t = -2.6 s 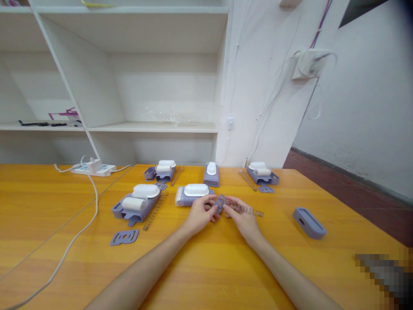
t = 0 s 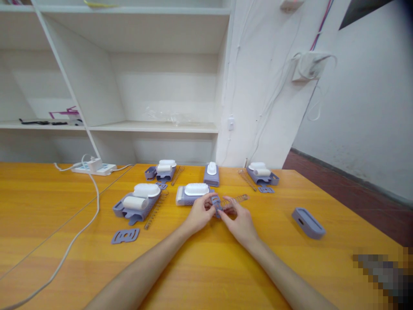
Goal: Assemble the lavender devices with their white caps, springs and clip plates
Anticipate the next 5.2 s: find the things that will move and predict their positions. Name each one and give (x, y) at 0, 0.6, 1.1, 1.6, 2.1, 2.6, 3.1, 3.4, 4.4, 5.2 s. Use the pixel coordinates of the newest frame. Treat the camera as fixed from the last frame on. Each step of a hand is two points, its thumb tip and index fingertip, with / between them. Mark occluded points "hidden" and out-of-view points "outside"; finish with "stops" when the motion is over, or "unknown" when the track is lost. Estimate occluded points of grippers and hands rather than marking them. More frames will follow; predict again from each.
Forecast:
lavender clip plate: (217, 206) (218, 206) (219, 209) (219, 210) (220, 212) (219, 214) (221, 211) (221, 212) (222, 204) (219, 201)
metal coil spring: (234, 201) (238, 208) (227, 195) (224, 194) (233, 203) (239, 208) (230, 199) (231, 195) (227, 193) (228, 204)
left hand: (219, 206)/(219, 196) (221, 208)/(221, 197) (222, 209)/(222, 198) (221, 210)/(222, 199) (223, 210)/(223, 200) (221, 213)/(224, 203) (221, 209)/(222, 198) (221, 213)/(222, 195) (221, 206)/(220, 199) (212, 196)/(216, 200)
right hand: (221, 210)/(221, 201) (221, 210)/(221, 203) (223, 213)/(221, 205) (225, 209)/(225, 212) (224, 209)/(224, 214) (224, 210)/(223, 214) (225, 207)/(227, 216) (224, 207)/(224, 214) (226, 205)/(229, 195) (229, 208)/(227, 196)

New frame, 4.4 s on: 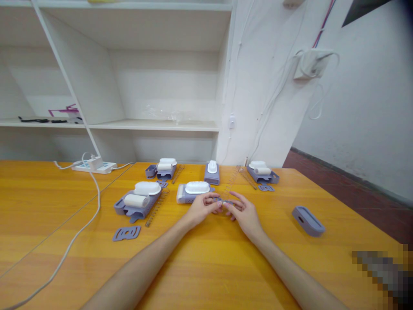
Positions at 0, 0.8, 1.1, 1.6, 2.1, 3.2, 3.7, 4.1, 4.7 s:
lavender clip plate: (223, 201) (220, 199) (222, 195) (221, 200) (233, 196) (261, 204) (258, 208) (266, 210) (279, 212)
metal coil spring: (228, 191) (229, 202) (231, 203) (240, 209) (245, 203) (258, 196) (258, 198) (257, 202) (256, 208)
lavender oval end cap: (308, 221) (308, 221) (308, 221) (308, 221) (308, 221) (286, 216) (255, 217) (232, 217) (225, 210)
left hand: (222, 204)/(221, 197) (213, 194)/(217, 198) (214, 193)/(219, 199) (216, 195)/(218, 199) (218, 196)/(218, 201) (219, 198)/(220, 202) (221, 200)/(220, 204) (234, 232)/(235, 213) (225, 222)/(232, 199)
right hand: (226, 203)/(229, 193) (230, 206)/(228, 194) (238, 200)/(237, 197) (235, 214)/(228, 197) (248, 199)/(246, 189) stops

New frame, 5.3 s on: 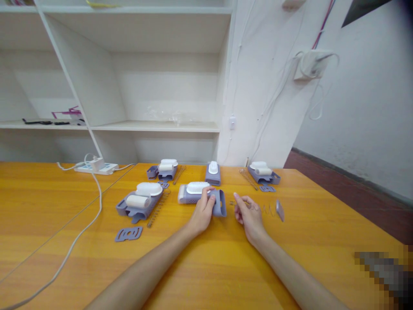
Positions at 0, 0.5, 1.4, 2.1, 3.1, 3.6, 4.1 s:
lavender clip plate: (279, 210) (273, 203) (267, 216) (271, 219) (264, 218) (258, 230) (236, 220)
metal coil spring: (256, 207) (251, 202) (245, 210) (247, 211) (244, 212) (239, 217) (221, 208)
lavender oval end cap: (219, 203) (216, 202) (218, 204) (218, 202) (220, 208) (216, 201) (206, 197)
left hand: (214, 197)/(216, 191) (211, 193)/(214, 191) (216, 196)/(218, 192) (215, 194)/(216, 190) (221, 202)/(220, 196) (212, 195)/(214, 189) (199, 189)/(201, 186)
right hand: (237, 196)/(239, 204) (232, 202)/(235, 205) (224, 206)/(226, 206) (226, 205)/(228, 210) (224, 209)/(224, 211) (223, 210)/(223, 203) (225, 210)/(220, 204)

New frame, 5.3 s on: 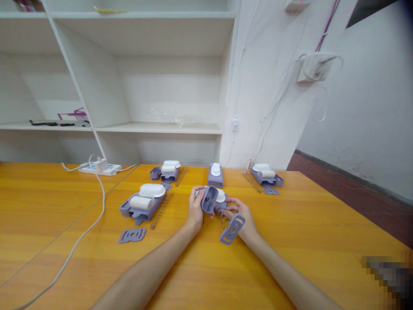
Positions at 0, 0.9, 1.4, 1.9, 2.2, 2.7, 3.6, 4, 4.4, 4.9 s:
lavender clip plate: (232, 229) (237, 220) (236, 217) (230, 200) (231, 192) (222, 185) (220, 189) (222, 191) (226, 189) hidden
metal coil spring: (221, 215) (224, 210) (220, 208) (217, 198) (215, 192) (207, 189) (206, 189) (208, 189) (212, 188) (217, 191)
lavender oval end cap: (209, 200) (208, 198) (206, 197) (203, 195) (198, 192) (189, 189) (187, 188) (189, 188) (194, 187) (206, 190)
lavender device body with white cap: (218, 199) (221, 199) (230, 201) (231, 212) (231, 220) (238, 202) (239, 198) (242, 198) stops
left hand: (203, 191)/(205, 190) (202, 190)/(203, 190) (201, 190)/(202, 192) (197, 189)/(198, 191) (191, 187)/(193, 190) (184, 184)/(185, 187) (182, 185)/(183, 186) (186, 184)/(187, 184) (190, 186)/(191, 183) (206, 189)/(202, 183)
right hand: (223, 209)/(226, 202) (231, 208)/(231, 212) (246, 197)/(245, 207) unknown

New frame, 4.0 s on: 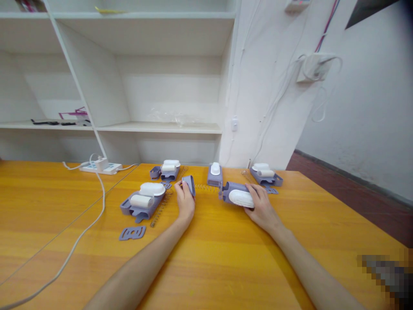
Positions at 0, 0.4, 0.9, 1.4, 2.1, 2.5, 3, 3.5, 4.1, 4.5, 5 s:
metal coil spring: (206, 188) (211, 187) (216, 189) (218, 191) hidden hidden hidden hidden hidden hidden hidden
lavender oval end cap: (188, 187) (193, 185) (204, 188) (207, 191) (208, 193) (205, 192) (206, 193) (208, 193) (211, 194) stops
lavender device body with white cap: (241, 196) (242, 195) (241, 196) (242, 197) (232, 200) (232, 199) stops
left hand: (186, 183)/(186, 183) (189, 185)/(190, 182) (205, 188)/(201, 181) (208, 192)/(204, 184) (208, 191)/(207, 184) (204, 189)/(202, 182) (206, 189)/(204, 182) (213, 195)/(208, 180) (216, 199)/(209, 181) (215, 199)/(210, 181) (225, 213)/(210, 180)
right hand: (249, 204)/(246, 185) (251, 202)/(249, 183) (247, 205)/(247, 185) (248, 204)/(247, 185) (242, 209)/(238, 189) (241, 208)/(239, 189) (240, 210)/(237, 191) (239, 210)/(237, 190) (237, 211)/(235, 191) stops

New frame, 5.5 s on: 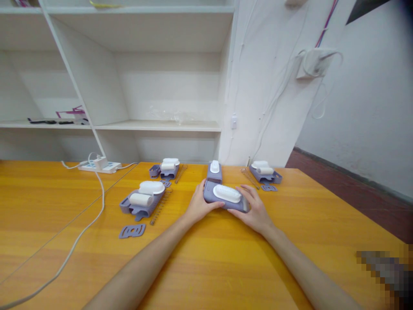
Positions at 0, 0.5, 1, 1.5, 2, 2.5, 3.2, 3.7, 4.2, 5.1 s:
lavender oval end cap: (208, 191) (209, 193) (209, 197) (209, 196) (224, 225) (238, 233) (289, 239) (302, 239) stops
lavender device body with white cap: (228, 197) (225, 197) (225, 201) (225, 198) (229, 209) (226, 211) (265, 217) (277, 212) stops
white roller: (267, 171) (267, 171) (267, 171) (267, 171) (267, 171) (267, 171) (267, 171) (267, 171) (261, 169) (241, 177)
left hand: (222, 204)/(208, 179) (223, 206)/(210, 180) (224, 210)/(211, 185) (223, 204)/(209, 184) (221, 206)/(224, 197) (222, 211)/(226, 195) (225, 213)/(227, 199) (226, 214)/(228, 202) (225, 214)/(228, 202) (226, 212)/(225, 195)
right hand: (233, 208)/(236, 188) (234, 208)/(237, 190) (232, 211)/(233, 190) (237, 204)/(233, 191) (236, 199)/(233, 190) (233, 207)/(233, 196) (269, 211)/(263, 196) unknown

